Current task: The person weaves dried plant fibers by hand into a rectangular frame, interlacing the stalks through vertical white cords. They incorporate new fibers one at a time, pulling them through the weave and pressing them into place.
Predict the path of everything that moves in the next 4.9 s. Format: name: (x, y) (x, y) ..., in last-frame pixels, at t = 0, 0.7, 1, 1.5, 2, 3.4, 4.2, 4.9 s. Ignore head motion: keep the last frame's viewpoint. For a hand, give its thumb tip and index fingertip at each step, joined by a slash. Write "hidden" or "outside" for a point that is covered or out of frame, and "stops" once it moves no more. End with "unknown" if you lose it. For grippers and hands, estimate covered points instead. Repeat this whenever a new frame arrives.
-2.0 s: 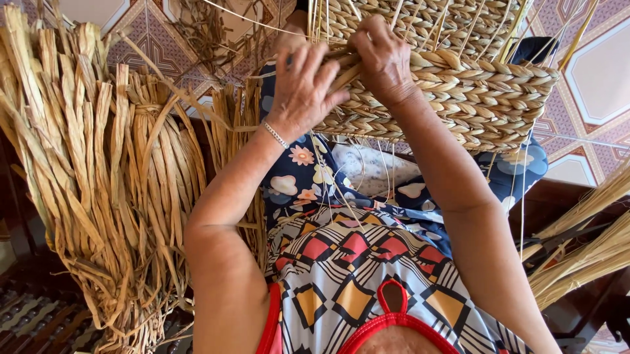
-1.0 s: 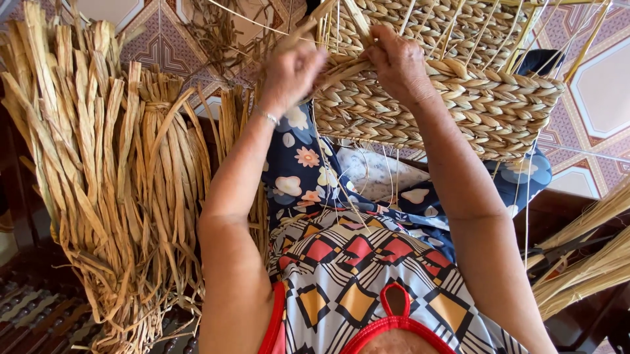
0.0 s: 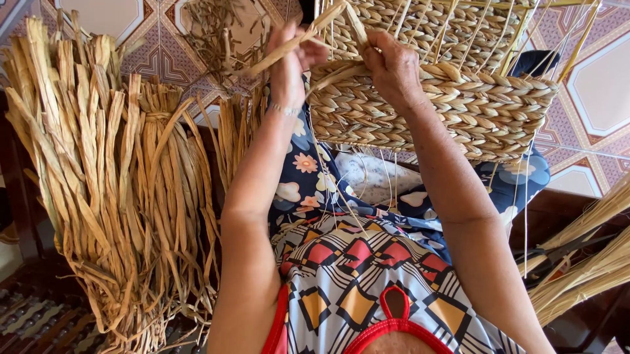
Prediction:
rectangular woven basket on a frame: (428, 77) (426, 77) (428, 77) (427, 76) (429, 77) (415, 83) (405, 77) (413, 72)
long dried fiber stalk: (290, 44) (248, 39) (327, 63) (284, 60) (265, 72) (285, 132) (271, 139) (275, 138)
short dried fiber stalk: (330, 79) (331, 86) (328, 85) (337, 71) (321, 26) (305, 66) (300, 58) (301, 61)
right hand: (366, 47)/(366, 44) (355, 52)/(355, 60) (360, 40)/(359, 39) (342, 47)/(342, 43) (351, 53)/(351, 51) (338, 54)/(336, 49) (346, 46)/(342, 43) (343, 47)/(342, 46)

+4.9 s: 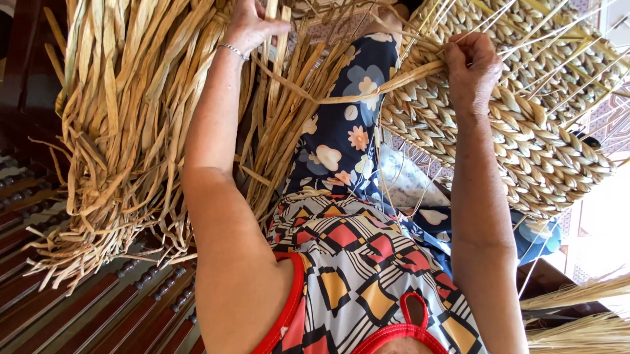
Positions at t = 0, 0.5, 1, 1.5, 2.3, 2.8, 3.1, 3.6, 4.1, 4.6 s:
rectangular woven basket on a frame: (507, 98) (516, 99) (528, 97) (524, 97) (537, 98) (524, 100) (527, 101) (529, 100) (529, 97) (519, 100)
long dried fiber stalk: (335, 99) (336, 91) (358, 93) (291, 74) (453, 4) (455, 4) (428, 23) (401, 10) outside (497, 45)
flat dried fiber stalk: (279, 49) (301, 32) (327, 12) outside outside (347, 20) (346, 22) (389, 26) (381, 18) (361, 15)
right hand: (452, 41)/(453, 40) (458, 43)/(459, 41) (466, 44)/(471, 42) (466, 49)/(470, 50) (460, 38)/(458, 33) (460, 26)/(459, 30) (453, 33)/(450, 40) (456, 39)/(456, 29) (455, 40)/(458, 26) (464, 29)/(456, 31)

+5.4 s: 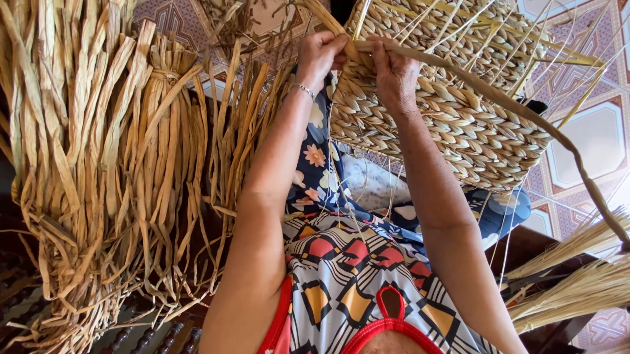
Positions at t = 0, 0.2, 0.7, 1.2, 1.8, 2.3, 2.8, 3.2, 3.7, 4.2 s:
rectangular woven basket on a frame: (441, 90) (442, 91) (445, 88) (447, 87) (440, 93) (447, 89) (449, 94) (453, 95) (450, 100) (449, 100)
long dried fiber stalk: (507, 101) (498, 96) (462, 30) (463, 7) (445, 76) (493, 88) (469, 71) (435, 50) (543, 117) (470, 135)
flat dried fiber stalk: (320, 12) (334, 16) (369, 54) (384, 41) (401, 81) (435, 110) (427, 107) (425, 117) (422, 123) (422, 123)
left hand: (343, 33)/(346, 40) (348, 35)/(340, 29) (365, 52)/(364, 45) (359, 39)/(364, 33) (361, 48)/(362, 41) (361, 45)/(355, 45) (379, 52)/(380, 52) (386, 60)/(392, 49) (385, 47)/(389, 43) (380, 46)/(381, 34)
right hand: (379, 40)/(372, 37) (375, 54)/(372, 36) (378, 37)/(383, 40) (382, 40)/(390, 16) (435, 90)/(429, 90) (533, 167)/(512, 156) (467, 159)/(466, 138) (443, 46)/(446, 47) (434, 84)/(436, 88) (406, 73)/(416, 75)

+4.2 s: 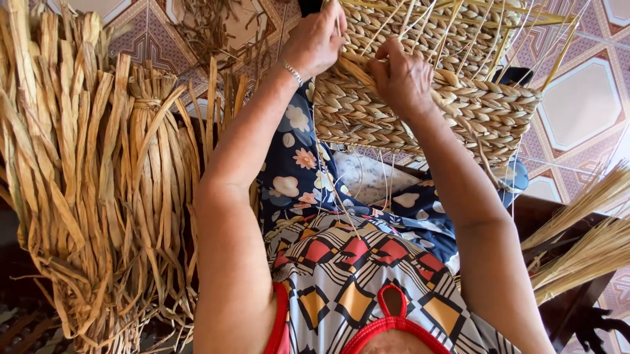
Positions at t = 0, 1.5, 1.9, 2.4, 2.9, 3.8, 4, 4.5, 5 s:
long dried fiber stalk: (448, 108) (379, 53) (466, 89) (452, 77) (390, 77) (313, 69) (379, 69) (397, 77) (416, 37)
flat dried fiber stalk: (359, 74) (408, 136) (411, 142) (438, 159) (404, 49) (505, 75) (498, 80) (486, 79) (511, 76)
left hand: (344, 36)/(341, 24) (363, 54)/(370, 37) (351, 59)/(350, 59) (362, 31)/(361, 4) (363, 54)/(374, 53) (369, 51)/(370, 45) (371, 41)/(368, 38) (363, 36)/outside (370, 66)/(385, 52)
right hand: (374, 58)/(384, 58) (380, 54)/(389, 60) (365, 55)/(393, 59) (394, 70)/(400, 71) (410, 48)/(418, 51) (387, 47)/(411, 46) (384, 57)/(405, 59) (402, 82)/(416, 77) (443, 23)/(436, 33)

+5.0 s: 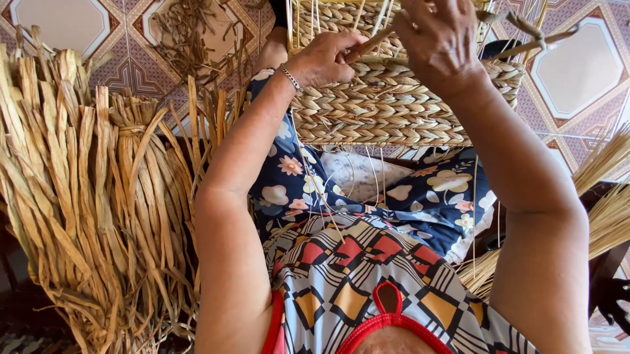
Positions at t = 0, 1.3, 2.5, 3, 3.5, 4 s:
long dried fiber stalk: (389, 31) (382, 65) (428, 105) (406, 82) (400, 46) (401, 44)
flat dried fiber stalk: (492, 58) (388, 79) (505, 42) (402, 66) (406, 68) (433, 111)
left hand: (350, 66)/(363, 50) (363, 29)/(364, 4) (368, 55)/(366, 53) (380, 35)/outside (376, 70)/(391, 57) (395, 72)/(380, 69)
right hand: (411, 15)/(406, 26) (382, 90)/(402, 74) (390, 56)/(416, 52) (406, 87)/(419, 71) (425, 25)/(433, 32) (415, 32)/(441, 20)

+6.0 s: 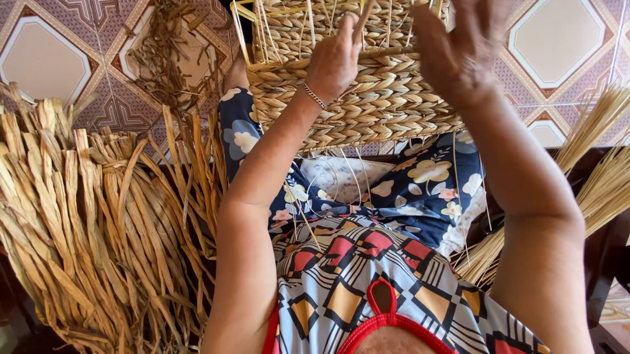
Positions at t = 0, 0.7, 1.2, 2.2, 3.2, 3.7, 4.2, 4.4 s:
long dried fiber stalk: (394, 51) (414, 97) (400, 108) (411, 97) (408, 33) (409, 46) (387, 48) (395, 56)
flat dried fiber stalk: (364, 18) (357, 2) (367, 22) (438, 45) (446, 61) (425, 63) (410, 73) (407, 86)
left hand: (362, 43)/(357, 34) (364, 39)/(356, 56) (361, 53)/(358, 57) (365, 27)/(361, 25) (392, 48)/(373, 53) (371, 50)/(369, 43) (371, 50)/(360, 48) (376, 25)/(369, 27)

